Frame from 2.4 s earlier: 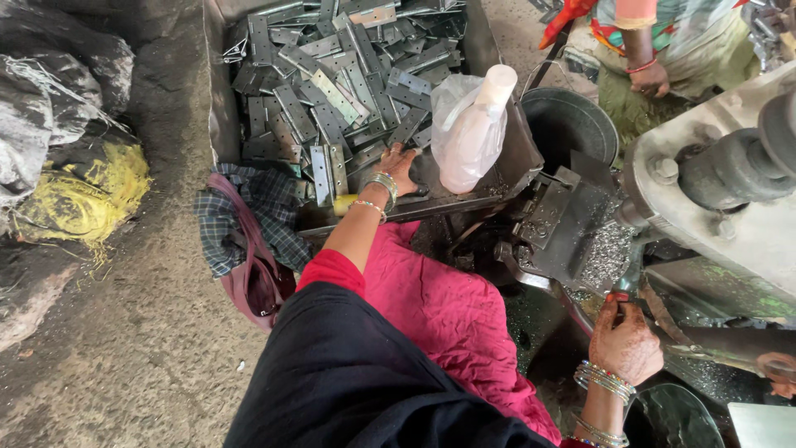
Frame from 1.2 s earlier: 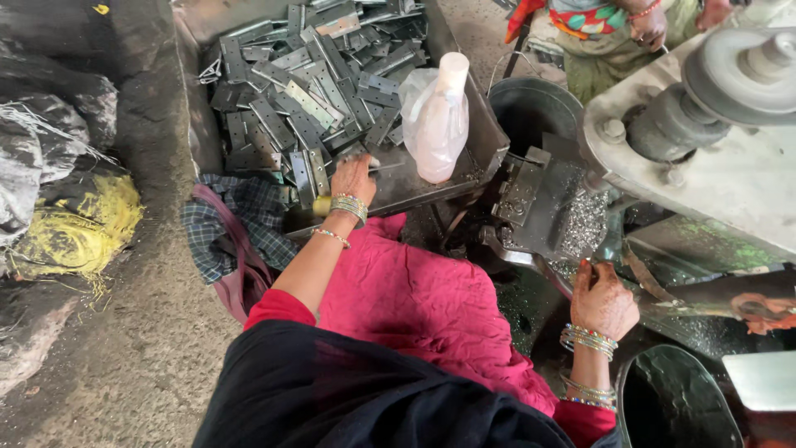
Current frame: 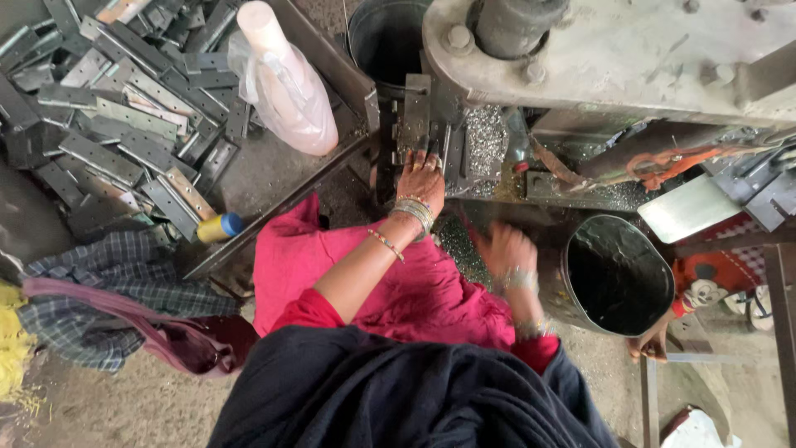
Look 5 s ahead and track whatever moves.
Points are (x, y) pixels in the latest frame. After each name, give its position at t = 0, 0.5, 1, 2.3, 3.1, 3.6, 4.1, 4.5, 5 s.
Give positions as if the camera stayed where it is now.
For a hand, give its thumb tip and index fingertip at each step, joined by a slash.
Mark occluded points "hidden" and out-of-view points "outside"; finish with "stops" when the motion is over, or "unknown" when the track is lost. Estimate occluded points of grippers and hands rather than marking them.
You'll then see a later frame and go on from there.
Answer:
dark steel hinge: (434, 139) (438, 129) (436, 118) (433, 104) (454, 130) (437, 169) (439, 144) (441, 140) (434, 124)
bent metal lever handle: (473, 233) (470, 219) (467, 219) (472, 238) (493, 226) (491, 228) (482, 209) (478, 245) (475, 241)
left hand: (438, 180)/(438, 162) (442, 163)/(434, 148) (440, 151)/(438, 141) (443, 129)/(438, 118) (476, 167)/(475, 161) (449, 200)/(443, 191) (447, 179)/(443, 168) (446, 175)/(444, 157) (445, 159)/(438, 144)
right hand: (474, 235)/(493, 235) (477, 225)/(496, 223) (474, 236)/(494, 238) (475, 256)/(492, 262) (513, 187)/(518, 202) (507, 193)/(516, 197) (502, 187)/(516, 191) (473, 253)/(490, 258) (470, 252)/(486, 255)

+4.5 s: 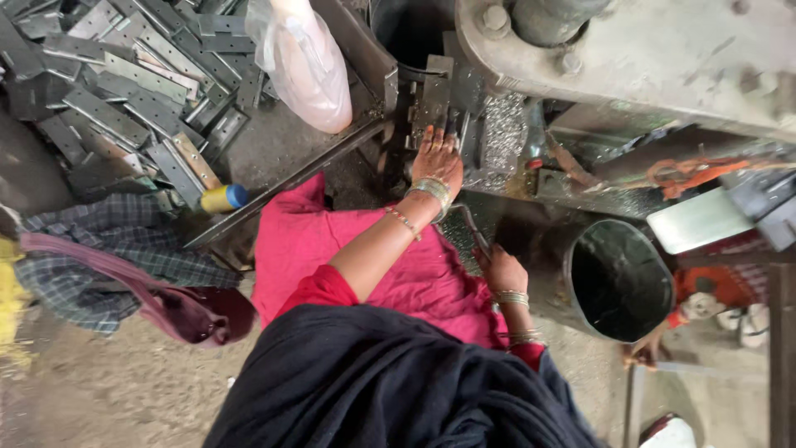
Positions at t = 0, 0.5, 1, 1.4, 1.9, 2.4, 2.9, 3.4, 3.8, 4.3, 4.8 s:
dark steel hinge: (453, 127) (448, 108) (449, 117) (466, 109) (463, 99) stops
dark steel hinge: (225, 131) (225, 131) (225, 131) (225, 131) (225, 131) (225, 131) (219, 127) (276, 112) (330, 148) (412, 203) (427, 219)
bent metal lever handle: (479, 239) (476, 234) (472, 241) (487, 238) (487, 242) (479, 213) (485, 211) (485, 210) (486, 209) (502, 226) (502, 226)
left hand: (454, 163)/(453, 145) (455, 147)/(449, 130) (452, 147)/(447, 137) (464, 153)/(458, 142) (464, 129)/(456, 128) (433, 153)/(444, 124) (240, 144)/(229, 129) (307, 127)/(301, 123) (285, 124)/(286, 125) (405, 210)/(409, 188) (427, 217)/(421, 202)
right hand: (474, 247)/(490, 253) (470, 245)/(486, 249) (474, 249)/(492, 249) (488, 238)/(503, 247) (487, 251)/(510, 251) (493, 217)/(514, 208) (516, 196)/(526, 208) (517, 199)/(524, 205) (516, 196)/(524, 203) (425, 236)/(444, 196) (420, 247)/(443, 214)

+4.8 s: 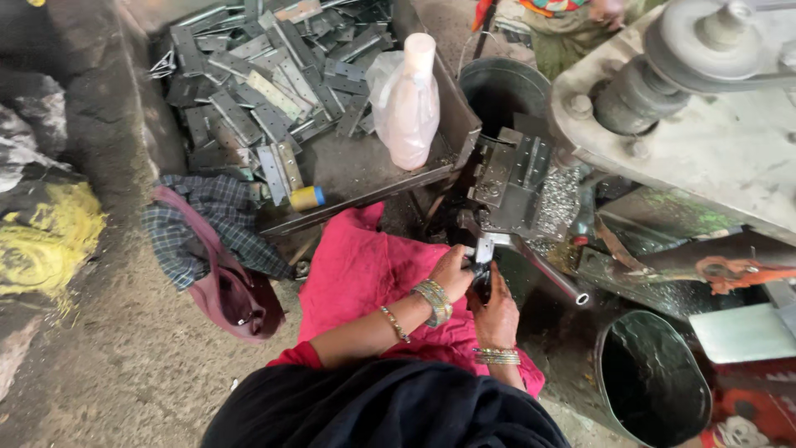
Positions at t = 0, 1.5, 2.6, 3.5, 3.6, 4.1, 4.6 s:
dark steel hinge: (481, 264) (495, 276) (519, 200) (523, 184) (526, 189) (527, 187) (526, 176)
bent metal lever handle: (552, 274) (552, 274) (531, 269) (529, 281) (536, 273) (529, 290) (527, 282)
left hand: (477, 265)/(474, 251) (475, 287)/(481, 248) (508, 234)/(509, 219) (511, 214)/(510, 203) (515, 216)/(513, 203) (517, 217)/(512, 207) (516, 205)/(517, 192)
right hand: (468, 289)/(495, 263) (503, 287)/(498, 271) (532, 290)/(547, 295) (521, 296)/(538, 305) (532, 278)/(550, 286) (524, 301)/(542, 311) (518, 296)/(533, 307)

